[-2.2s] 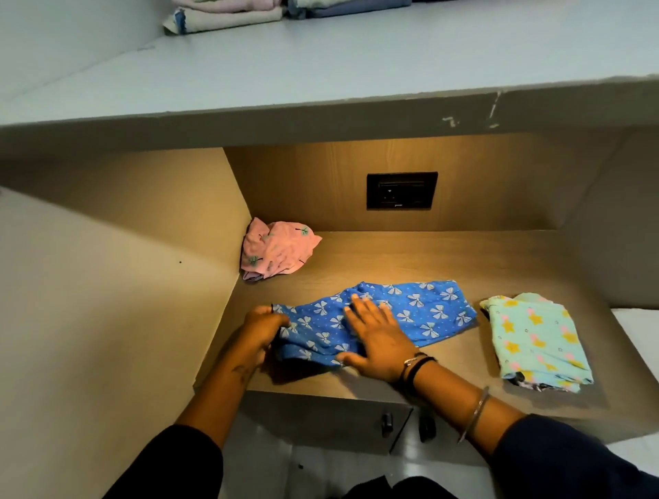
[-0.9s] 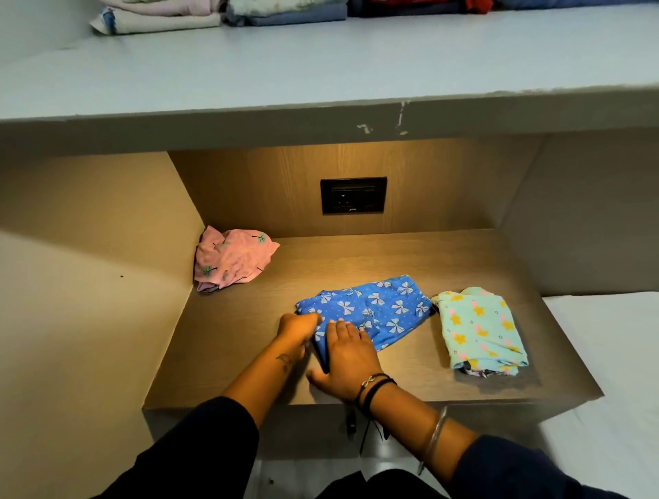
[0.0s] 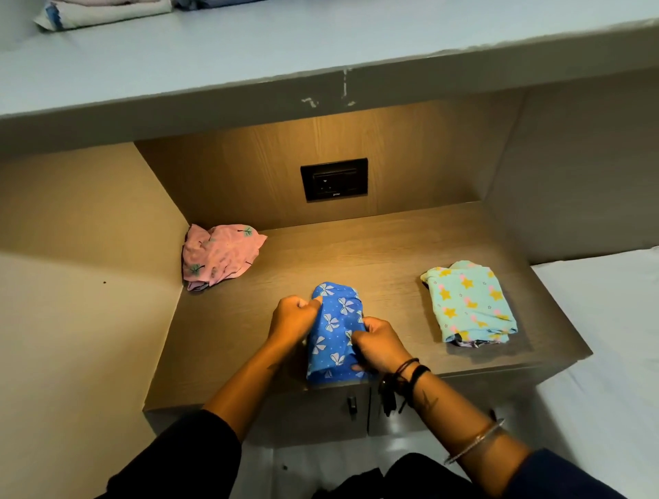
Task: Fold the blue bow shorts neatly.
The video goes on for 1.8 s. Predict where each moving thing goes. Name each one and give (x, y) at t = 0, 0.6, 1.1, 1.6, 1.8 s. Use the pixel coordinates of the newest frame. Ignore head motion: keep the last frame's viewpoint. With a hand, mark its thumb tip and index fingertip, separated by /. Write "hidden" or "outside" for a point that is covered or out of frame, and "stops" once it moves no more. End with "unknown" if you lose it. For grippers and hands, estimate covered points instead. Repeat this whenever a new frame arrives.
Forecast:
blue bow-print shorts: (337, 333) (348, 339) (355, 332) (456, 280) (464, 293)
left hand: (318, 298)/(311, 312) (346, 326)/(320, 327) (354, 326)/(359, 320) (450, 272)/(444, 267) (446, 282)/(430, 279)
right hand: (349, 335)/(343, 333) (362, 345)/(379, 346) (356, 329)/(358, 326) (466, 277)/(473, 262) (490, 292)/(505, 276)

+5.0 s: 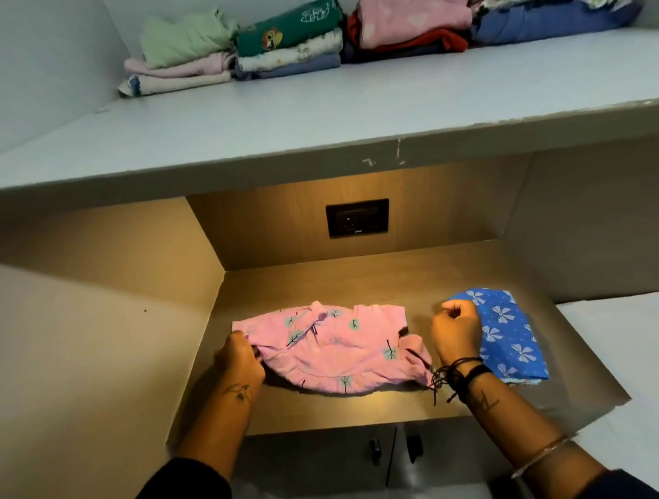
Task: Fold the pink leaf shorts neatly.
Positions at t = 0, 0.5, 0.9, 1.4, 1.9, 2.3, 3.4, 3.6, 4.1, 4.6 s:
pink leaf-print shorts: (332, 350) (331, 349) (333, 348) (334, 315) (350, 264) (344, 251) (345, 350) (347, 344) (355, 326) (358, 327)
left hand: (247, 336)/(253, 337) (321, 338)/(299, 310) (309, 325)/(307, 319) (283, 314)/(288, 293) (282, 209)/(278, 210) (263, 261)/(253, 253) (261, 392)/(266, 388) (273, 330)/(275, 327) (299, 286)/(303, 283) (331, 326)/(325, 304)
right hand: (445, 320)/(440, 308) (384, 341)/(390, 344) (375, 319)/(382, 316) (384, 272)/(372, 262) (419, 190)/(413, 200) (415, 248)/(417, 255) (408, 369)/(406, 368) (411, 327)/(415, 330) (422, 293)/(421, 289) (364, 347)/(372, 319)

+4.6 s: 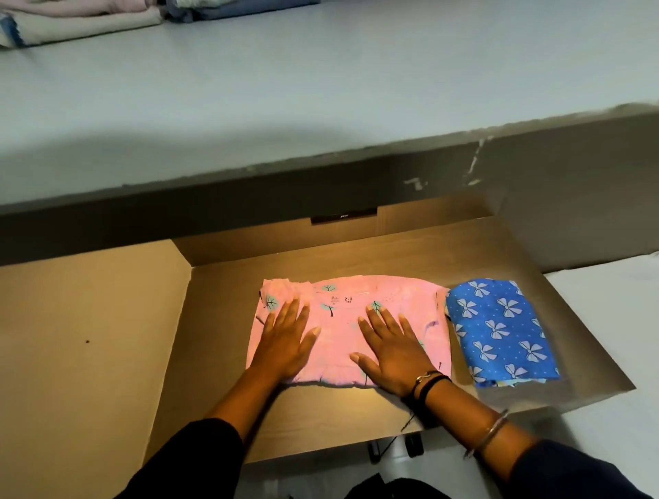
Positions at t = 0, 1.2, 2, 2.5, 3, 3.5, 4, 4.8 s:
pink leaf-print shorts: (348, 329) (332, 331) (356, 325) (373, 325) (364, 318) (362, 359) (364, 353) (350, 357)
left hand: (316, 328)/(307, 301) (253, 330)/(245, 339) (338, 265)/(332, 264) (386, 255)/(387, 272) (349, 383)/(354, 345) (315, 357)/(331, 369) (339, 358)/(330, 349) (308, 349)/(303, 350)
right hand: (355, 351)/(362, 315) (249, 429)/(260, 397) (361, 335)/(366, 338) (416, 332)/(419, 324) (399, 366)/(377, 338) (400, 350)/(396, 361) (394, 321)/(390, 326) (377, 322)/(377, 324)

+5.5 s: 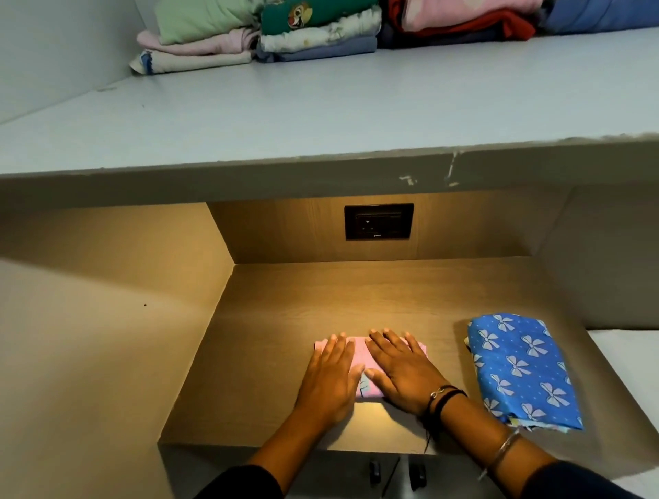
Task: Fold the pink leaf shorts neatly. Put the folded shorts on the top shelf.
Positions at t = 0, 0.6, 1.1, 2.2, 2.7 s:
blue bow-print shorts: (522, 369) (522, 369) (522, 369) (548, 358) (543, 390)
pink leaf-print shorts: (366, 362) (376, 385) (458, 334) (506, 388) (475, 418)
left hand: (360, 360)/(351, 330) (357, 381)/(345, 382) (448, 315)/(454, 316) (514, 368)/(508, 369) (483, 413)/(476, 383)
right hand: (368, 369)/(366, 338) (367, 378)/(377, 368) (454, 306)/(452, 304) (514, 373)/(507, 367) (494, 403)/(460, 376)

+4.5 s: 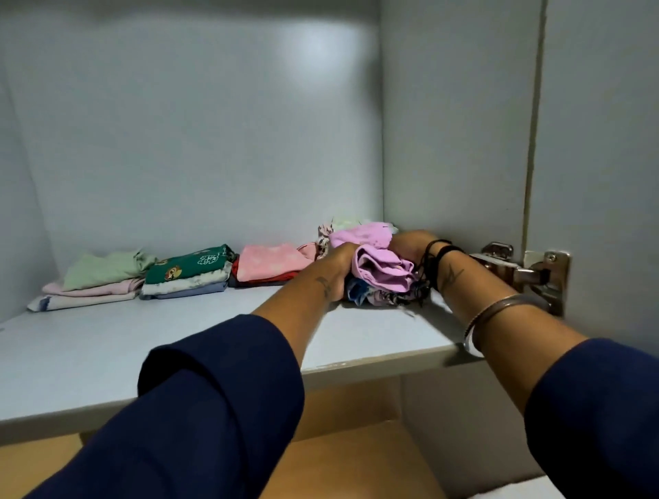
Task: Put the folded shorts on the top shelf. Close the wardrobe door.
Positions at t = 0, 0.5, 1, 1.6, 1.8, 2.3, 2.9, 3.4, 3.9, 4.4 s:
blue bow-print shorts: (358, 291) (374, 289) (368, 290) hidden hidden hidden hidden hidden hidden hidden
pink leaf-print shorts: (375, 257) (384, 254) (379, 252) (388, 252) (388, 252) (388, 252) (388, 252) hidden hidden hidden
mint star-print folded clothes: (383, 298) (402, 298) (394, 299) hidden hidden hidden hidden hidden hidden hidden
wood-grain wardrobe door: (602, 175) (602, 175) (602, 175) (602, 175) (602, 175) (602, 175) outside outside (462, 98) (399, 138)
left hand: (375, 254)/(380, 265) (378, 245)/(387, 256) (349, 246)/(346, 261) (254, 279)/(253, 266) (318, 305)/(305, 225) unknown
right hand: (392, 247)/(392, 250) (372, 240)/(367, 247) (375, 255)/(371, 260) (305, 311)/(316, 283) (372, 382)/(367, 285) unknown

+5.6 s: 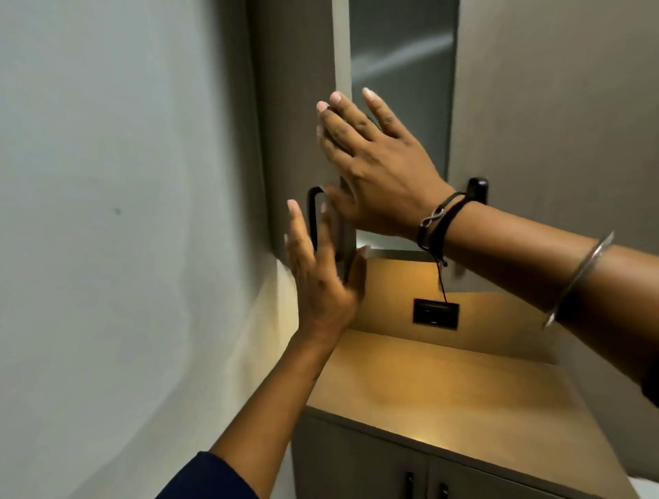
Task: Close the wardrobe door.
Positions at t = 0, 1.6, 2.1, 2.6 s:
wood-grain wardrobe door: (561, 144) (561, 144) (569, 112) (574, 132)
wood-grain wardrobe door: (304, 134) (339, 131) (334, 122) (327, 130)
left hand: (369, 248)/(327, 206) (404, 238)/(393, 212) (459, 175)/(461, 130) (453, 171)/(458, 138)
right hand: (326, 181)/(328, 126) (357, 159)/(380, 139) (459, 234)/(487, 196) (463, 250)/(477, 201)

